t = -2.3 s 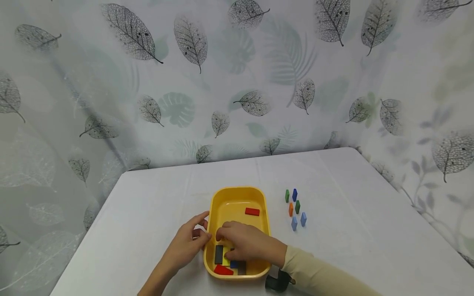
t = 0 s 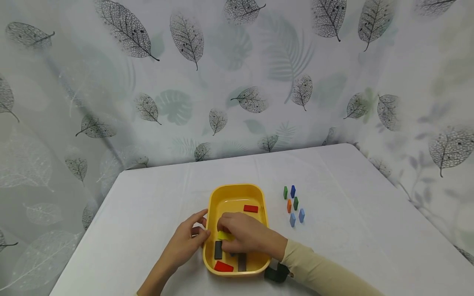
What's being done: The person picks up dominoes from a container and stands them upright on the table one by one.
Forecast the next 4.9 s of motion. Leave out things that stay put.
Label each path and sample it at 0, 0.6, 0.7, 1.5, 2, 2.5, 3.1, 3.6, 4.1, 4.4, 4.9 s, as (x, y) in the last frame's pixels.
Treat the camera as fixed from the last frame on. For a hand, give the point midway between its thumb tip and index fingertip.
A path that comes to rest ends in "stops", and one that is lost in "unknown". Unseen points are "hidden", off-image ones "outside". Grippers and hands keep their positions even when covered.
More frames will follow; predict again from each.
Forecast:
yellow domino: (223, 235) (223, 237) (224, 237) (231, 232) (252, 222) (269, 225) (285, 232) (291, 233) (295, 232) stops
right hand: (223, 240) (222, 240) (223, 240) (233, 234) (253, 225) (269, 228) (285, 233) (291, 235) (295, 233) stops

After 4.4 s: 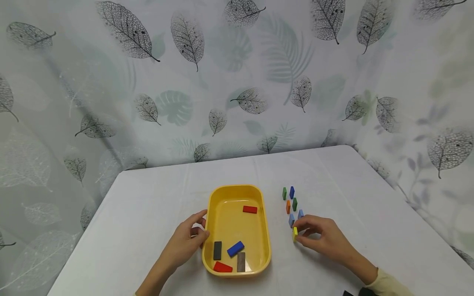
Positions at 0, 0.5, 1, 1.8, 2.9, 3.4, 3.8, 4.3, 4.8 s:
dark blue domino: (236, 249) (236, 249) (236, 249) (236, 249) (236, 249) (233, 250) (231, 249) (226, 241) (231, 236)
right hand: (296, 234) (296, 233) (298, 232) (248, 234) (227, 250) (229, 255) (229, 254) (223, 244) (229, 238)

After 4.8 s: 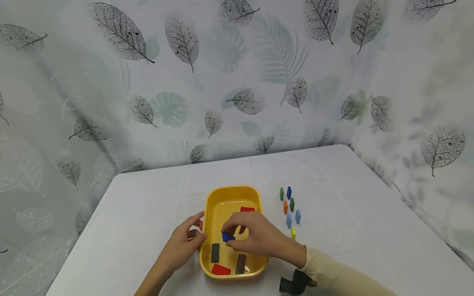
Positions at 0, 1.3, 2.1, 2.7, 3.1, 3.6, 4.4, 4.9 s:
dark blue domino: (228, 238) (272, 232) (298, 225) (304, 226) (303, 226) (303, 228) (303, 231) (300, 234)
right hand: (226, 239) (273, 233) (299, 224) (305, 225) (305, 226) (305, 227) (304, 231) (292, 221)

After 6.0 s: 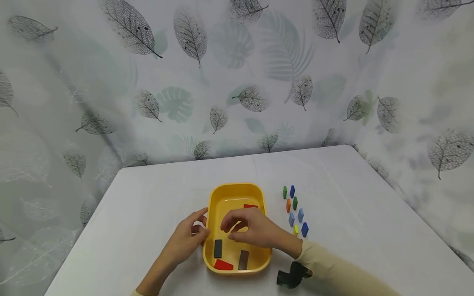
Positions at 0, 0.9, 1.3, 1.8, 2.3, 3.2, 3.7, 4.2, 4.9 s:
red domino: (224, 266) (224, 266) (224, 266) (220, 264) (222, 262) (220, 258) (221, 249) (232, 240) (268, 238)
right hand: (228, 233) (219, 252) (218, 258) (219, 265) (219, 266) (218, 262) (218, 251) (232, 243) (267, 240)

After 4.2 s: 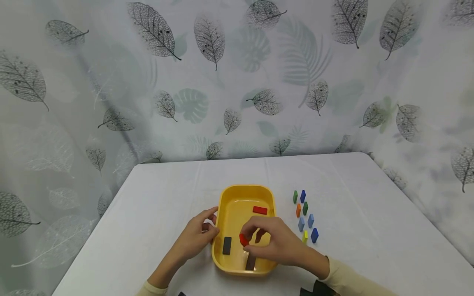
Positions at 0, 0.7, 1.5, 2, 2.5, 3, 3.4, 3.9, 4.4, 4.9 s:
red domino: (244, 240) (279, 241) (316, 224) (321, 204) (315, 200) stops
right hand: (244, 243) (280, 242) (316, 226) (323, 206) (317, 202) (317, 205) (317, 206) (317, 205) (314, 193) (286, 212)

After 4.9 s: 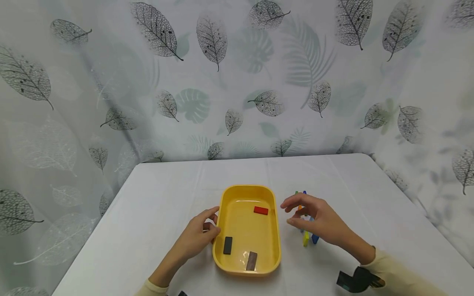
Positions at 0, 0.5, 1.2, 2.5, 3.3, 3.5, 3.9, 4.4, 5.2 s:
brown domino: (251, 261) (251, 261) (251, 261) (247, 261) (245, 245) (249, 240) (260, 231) (287, 218) (317, 209)
right hand: (287, 213) (249, 235) (243, 263) (245, 267) (242, 247) (248, 240) (262, 231) (290, 217) (321, 206)

